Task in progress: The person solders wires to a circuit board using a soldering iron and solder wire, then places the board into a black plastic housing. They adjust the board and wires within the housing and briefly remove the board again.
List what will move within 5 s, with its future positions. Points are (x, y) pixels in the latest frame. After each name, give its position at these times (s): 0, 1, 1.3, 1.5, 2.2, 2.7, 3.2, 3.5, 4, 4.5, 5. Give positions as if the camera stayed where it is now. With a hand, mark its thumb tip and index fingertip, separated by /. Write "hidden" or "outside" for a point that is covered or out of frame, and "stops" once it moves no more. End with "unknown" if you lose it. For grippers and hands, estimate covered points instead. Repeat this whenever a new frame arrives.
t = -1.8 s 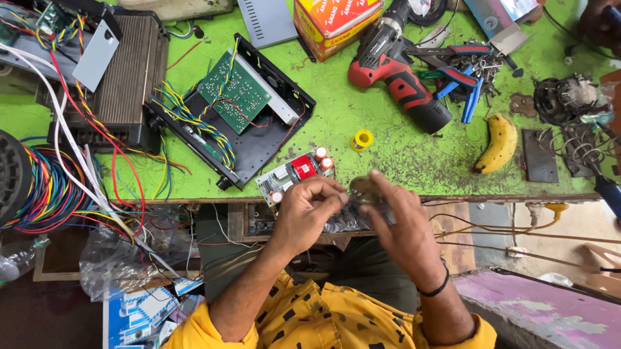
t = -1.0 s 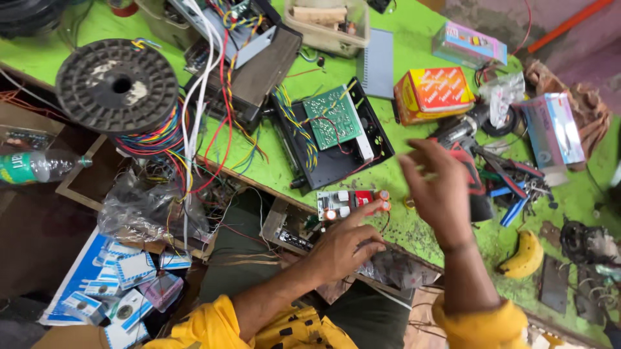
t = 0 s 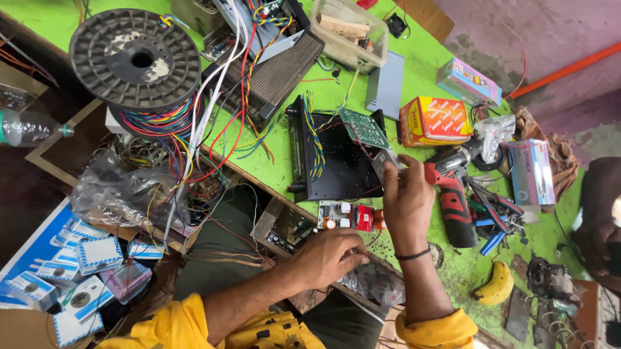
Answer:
green circuit board with metal heatsink: (367, 131) (353, 136) (409, 138) (462, 203) (416, 210) (411, 202) stops
black housing with coloured wires: (340, 155) (341, 147) (347, 147) (351, 135) stops
thin red and black wire lead: (375, 238) (375, 238) (375, 238) (375, 238) hidden hidden (381, 219) (363, 229) stops
left hand: (364, 258)/(358, 253) (333, 174)/(329, 158) (341, 177)/(332, 149) (352, 183)/(344, 162) (349, 211)/(360, 191) (368, 239)/(370, 238) (394, 230)/(391, 219) (352, 148)/(361, 144) (352, 151)/(346, 149) (364, 152)/(360, 151) outside/(351, 344)
right hand: (387, 163)/(400, 159) (370, 164)/(382, 172) (451, 166)/(444, 173) (505, 245)/(483, 247) (406, 249)/(429, 239) (389, 250)/(422, 235) (389, 252)/(421, 235) (387, 255)/(422, 237) (382, 259)/(416, 240) (387, 262)/(422, 241) (390, 262)/(419, 241)

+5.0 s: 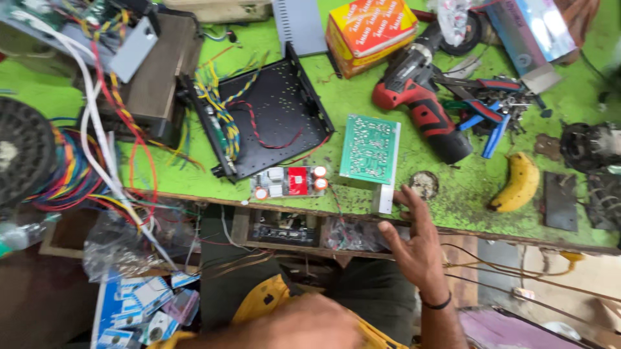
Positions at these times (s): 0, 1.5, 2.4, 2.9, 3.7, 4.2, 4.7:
blue-handled soldering iron: hidden hidden hidden hidden outside (527, 247) (504, 226)
left hand: (367, 338)/(356, 331) (346, 223)/(348, 220) (336, 213)/(329, 219) (345, 232)/(342, 233) (336, 228)/(325, 232) (337, 219)/(329, 222) (334, 221)/(328, 221)
right hand: (381, 224)/(408, 185) (370, 217)/(396, 189) (608, 290)/(573, 266) outside outside (546, 250)/(561, 258) (517, 229)/(531, 233)

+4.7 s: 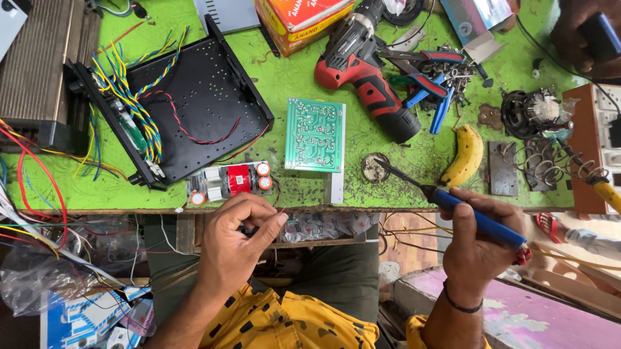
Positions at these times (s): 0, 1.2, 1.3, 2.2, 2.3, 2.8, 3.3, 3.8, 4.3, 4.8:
blue-handled soldering iron: (451, 203) (475, 217) (487, 218) (487, 224) (477, 230) (426, 201) (405, 192) (403, 193) (404, 191) (414, 196)
thin red and black wire lead: (278, 196) (291, 205) (292, 209) (289, 192) (289, 192) (293, 173) stops
left hand: (282, 218)/(276, 219) (305, 225)/(292, 223) (308, 229)/(295, 227) (295, 208)/(293, 212) (293, 208)/(288, 209) (299, 180)/(287, 186) stops
right hand: (464, 204)/(477, 206) (501, 225)/(513, 223) (517, 232)/(521, 228) (513, 242)/(520, 241) (505, 242)/(511, 239) (451, 210)/(470, 192) (433, 193)/(450, 187) (427, 197)/(448, 190) (429, 197)/(447, 178) (441, 203)/(457, 193)

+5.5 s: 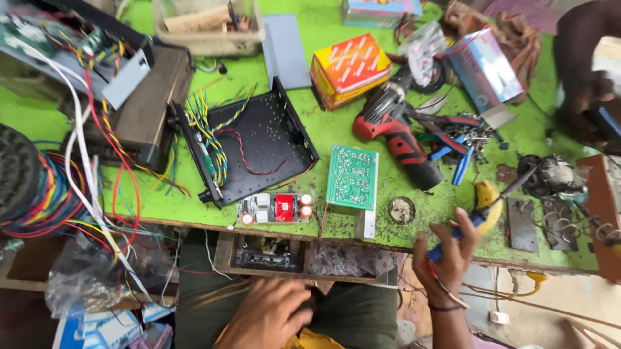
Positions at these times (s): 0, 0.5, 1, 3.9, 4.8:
blue-handled soldering iron: (474, 221) (462, 204) (462, 195) (467, 209) (473, 224)
red and black cordless drill: (390, 127) (390, 127) (390, 127) (390, 127) (372, 108)
left hand: (306, 322)/(306, 294) (216, 251)/(194, 207) (225, 182)/(199, 161) (116, 74)/(73, 23) (357, 121)/(397, 82)
right hand: (425, 230)/(432, 222) (421, 205)/(430, 197) (419, 201)/(429, 192) (425, 215)/(428, 210) (430, 223)/(435, 221)

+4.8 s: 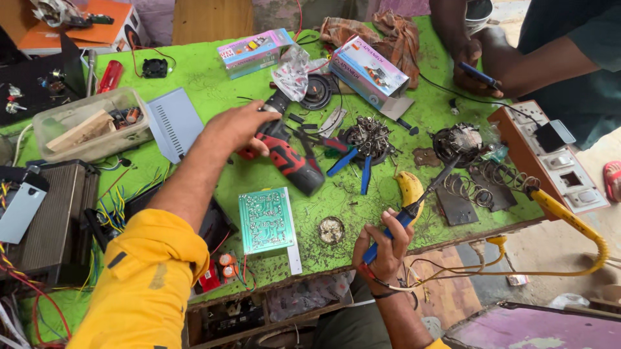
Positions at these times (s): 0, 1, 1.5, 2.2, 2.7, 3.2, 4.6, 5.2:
green circuit board with metal heatsink: (267, 221) (285, 207) (275, 206) stops
blue-handled soldering iron: (406, 217) (411, 211) (398, 217) (398, 214) (413, 210) (414, 208) hidden (387, 232)
left hand: (268, 159)/(289, 112) (290, 243)/(285, 168) outside outside (157, 272)/(117, 253) (158, 267)/(122, 246) (161, 259)/(122, 241) (161, 272)/(102, 253)
right hand: (368, 229)/(369, 227) (378, 222)/(383, 218) (377, 217)/(383, 214) (374, 221)/(379, 220) (386, 224)/(387, 222) (386, 221)/(388, 220) unknown

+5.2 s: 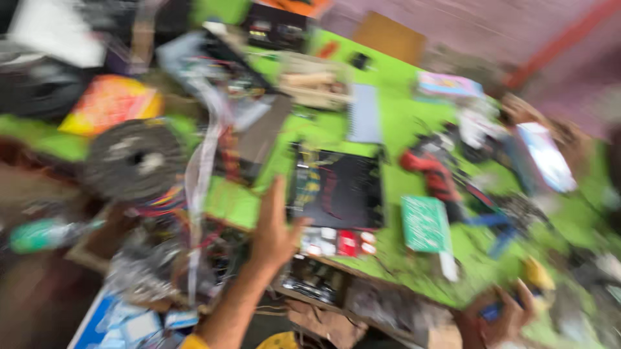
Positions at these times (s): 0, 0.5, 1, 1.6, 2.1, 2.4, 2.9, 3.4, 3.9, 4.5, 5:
green circuit board with metal heatsink: (425, 224) (425, 224) (430, 234) (426, 219) (417, 234) (410, 233) stops
blue-handled soldering iron: (505, 308) outside outside outside outside outside outside (429, 314) (425, 340) (437, 338) outside
small yellow solder wire spool: hidden hidden hidden hidden hidden hidden (421, 221) (380, 341) (378, 347) outside (338, 303)
left hand: (310, 219)/(280, 178) (260, 255)/(266, 250) (426, 263)/(441, 200) (416, 250)/(434, 194) (416, 246)/(424, 195) (393, 199)/(392, 203) (426, 240)/(422, 222) (376, 343)/(386, 328) outside/(387, 338) outside (360, 300)/(358, 293)
right hand: (503, 292)/(509, 296) outside outside outside outside outside outside outside/(406, 334) outside outside outside

